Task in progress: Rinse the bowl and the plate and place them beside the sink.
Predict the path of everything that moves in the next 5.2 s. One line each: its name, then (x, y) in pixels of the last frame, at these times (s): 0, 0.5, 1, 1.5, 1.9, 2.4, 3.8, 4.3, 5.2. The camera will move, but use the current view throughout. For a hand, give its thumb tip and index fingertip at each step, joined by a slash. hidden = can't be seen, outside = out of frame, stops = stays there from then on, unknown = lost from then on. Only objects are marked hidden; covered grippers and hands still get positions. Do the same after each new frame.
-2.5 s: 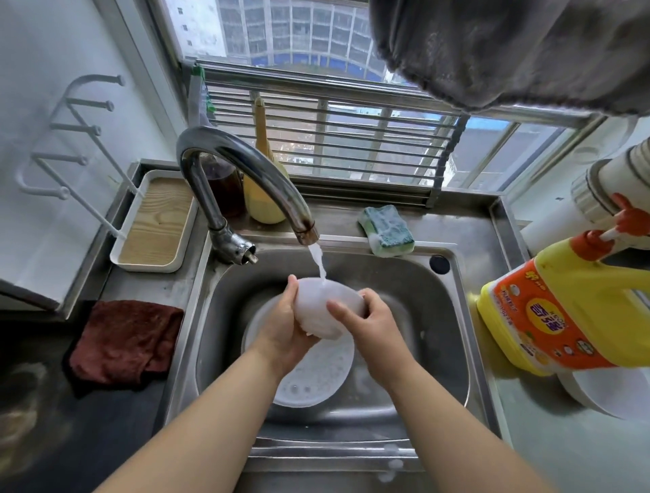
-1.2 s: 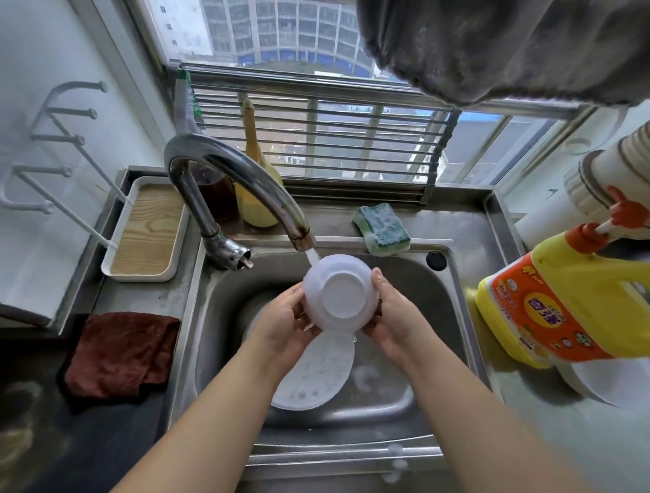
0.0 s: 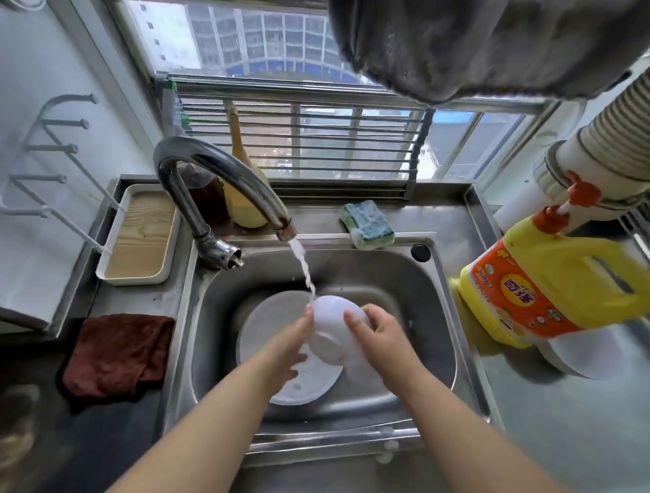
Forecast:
small white bowl: (337, 329) (400, 337) (615, 384) (593, 336) (596, 344) stops
white plate: (279, 341) (279, 341) (279, 341) (279, 341) (279, 341) (279, 341) (314, 348) (328, 315) (364, 331)
left hand: (313, 301)/(321, 325) (364, 326)/(372, 332) (464, 345)/(473, 345) (438, 334)/(447, 334) (360, 351)/(368, 352) (266, 362)/(269, 357) (253, 364)/(257, 359) (287, 342)/(287, 336) (314, 372)/(321, 369)
right hand: (343, 311)/(353, 329) (427, 318)/(407, 329) (596, 414)/(603, 419) (566, 369)/(556, 368) (510, 360)/(504, 347) (343, 352)/(359, 343) (363, 347)/(360, 344) (382, 335)/(377, 334) (411, 326)/(414, 323)

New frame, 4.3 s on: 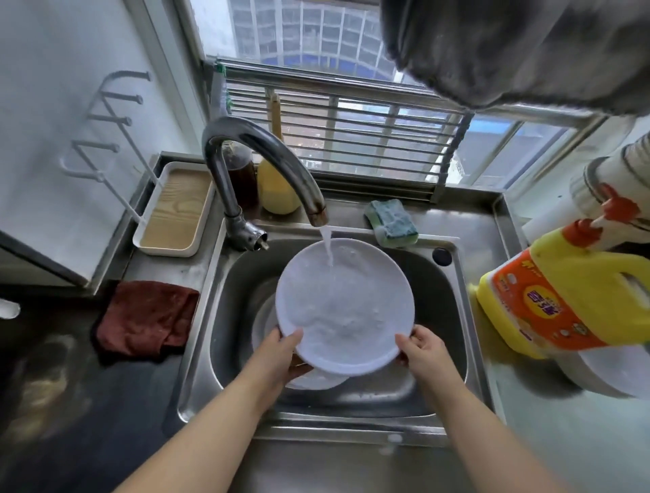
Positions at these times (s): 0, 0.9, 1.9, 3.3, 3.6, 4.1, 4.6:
white plate: (344, 306) (378, 324) (308, 308) (340, 312) (332, 322) (329, 318) (316, 310)
left hand: (303, 327)/(302, 322) (326, 359)/(333, 356) (297, 331)/(286, 302) (305, 327)/(305, 307) (299, 336)/(295, 320) (303, 344)/(304, 328) (297, 334)/(293, 312)
right hand: (395, 332)/(390, 330) (427, 325)/(430, 323) (340, 340)/(339, 326) (370, 340)/(366, 332) (360, 346)/(357, 338) (336, 349)/(335, 337) (324, 346)/(325, 331)

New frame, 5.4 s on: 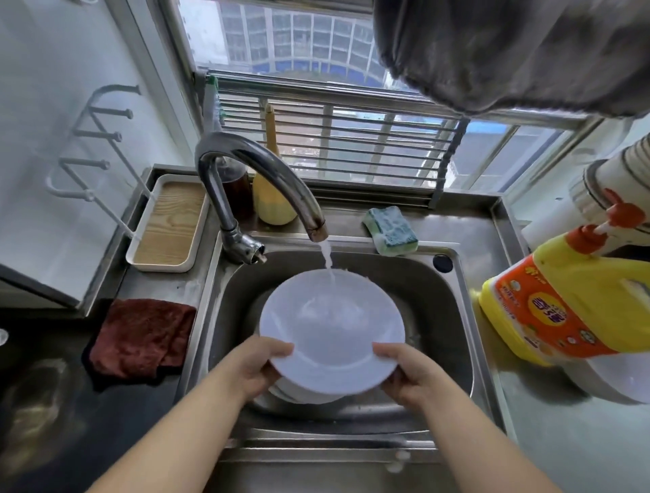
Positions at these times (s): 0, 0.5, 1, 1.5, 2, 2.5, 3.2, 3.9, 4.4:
white plate: (332, 331) (341, 314) (346, 335) (342, 327) (356, 327) (352, 326) (342, 338) (379, 315) (364, 291)
left hand: (297, 348)/(297, 333) (320, 347)/(314, 326) (302, 352)/(289, 349) (298, 333)/(306, 327) (300, 322)/(311, 309) (317, 317)/(328, 304) (310, 345)/(314, 330) (328, 295)/(339, 280) (314, 290)/(330, 279)
right hand: (362, 349)/(360, 344) (348, 355)/(348, 339) (381, 356)/(372, 344) (385, 402)/(361, 341) (412, 331)/(392, 331) (385, 348)/(372, 343) (376, 346)/(364, 345) (430, 344)/(416, 339) (412, 317)/(402, 303)

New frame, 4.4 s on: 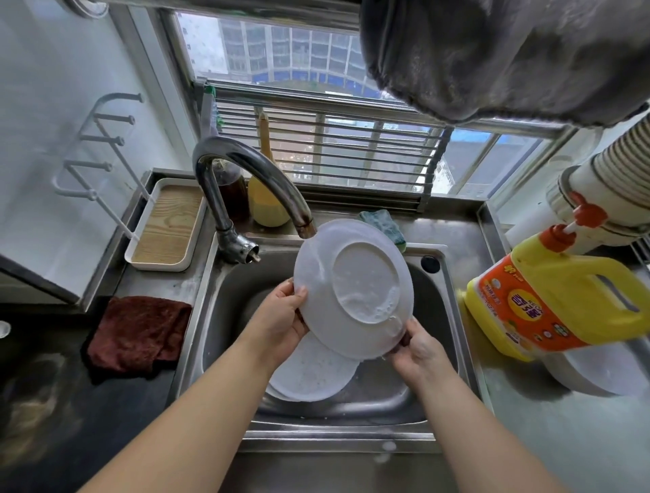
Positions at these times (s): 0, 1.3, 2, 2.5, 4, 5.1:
white plate: (353, 289) (338, 323) (340, 332) (337, 300) (338, 334) (301, 315)
left hand: (305, 287)/(320, 276) (285, 324)/(291, 319) (281, 313)/(296, 315) (274, 313)/(287, 305) (275, 335)/(285, 337) (247, 310)/(251, 293)
right hand: (399, 315)/(390, 302) (401, 329)/(388, 322) (376, 333)/(365, 324) (371, 308)/(361, 304) (391, 302)/(380, 317) (351, 311)/(332, 316)

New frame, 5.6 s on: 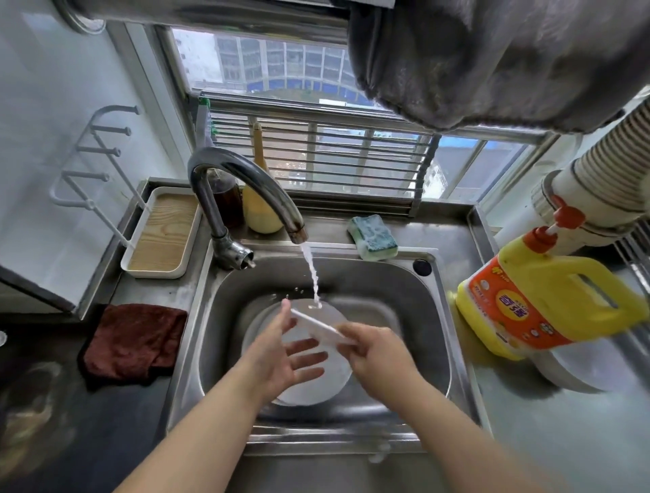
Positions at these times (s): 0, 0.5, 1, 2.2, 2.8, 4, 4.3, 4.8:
white plate: (320, 325) (315, 318) (298, 300) (310, 325) (319, 302) (291, 311) (335, 318) (380, 346)
left hand: (297, 305)/(312, 329) (268, 346)/(264, 315) (243, 320)/(243, 296) (261, 332)/(264, 314) (251, 339)/(261, 327) (230, 325)/(229, 318) (272, 358)/(279, 342) (342, 395)/(350, 403)
right hand: (340, 343)/(328, 325) (375, 335)/(393, 315) (350, 320)/(345, 318) (368, 340)/(357, 337) (374, 308)/(373, 293) (350, 325)/(347, 318) (386, 310)/(381, 311) (403, 305)/(409, 305)

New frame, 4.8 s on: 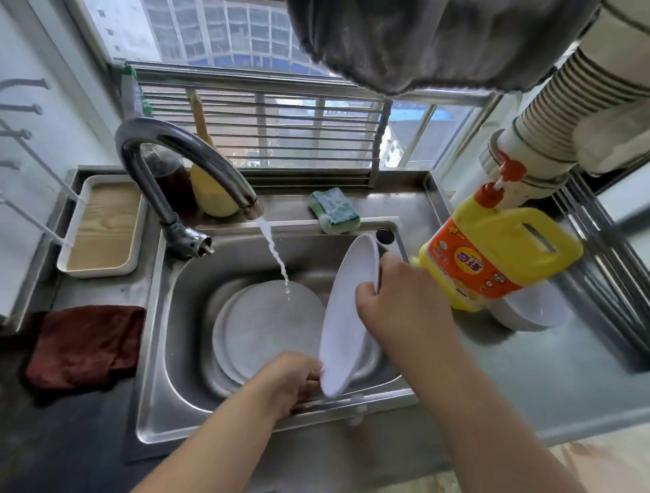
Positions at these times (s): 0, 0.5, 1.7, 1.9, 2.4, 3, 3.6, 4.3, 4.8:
white plate: (348, 314) (370, 338) (579, 296) (563, 293) (555, 291) (546, 306) stops
white plate: (275, 331) (275, 331) (275, 331) (275, 331) (275, 331) (275, 331) (261, 311) (289, 299) (284, 265)
left hand: (318, 368)/(326, 374) (295, 322)/(303, 332) (392, 321)/(405, 322) (389, 328)/(401, 328) (374, 331)/(385, 333) (282, 336)/(289, 334) (237, 348)/(230, 347) (248, 331)/(245, 349) (251, 324)/(250, 304)
right hand: (366, 270)/(372, 270) (429, 358)/(422, 359) (609, 346)/(604, 335) (594, 338)/(590, 332) (582, 329)/(571, 331) (383, 316)/(381, 320) (321, 336)/(327, 341) (356, 326)/(354, 329) (345, 299)/(340, 295)

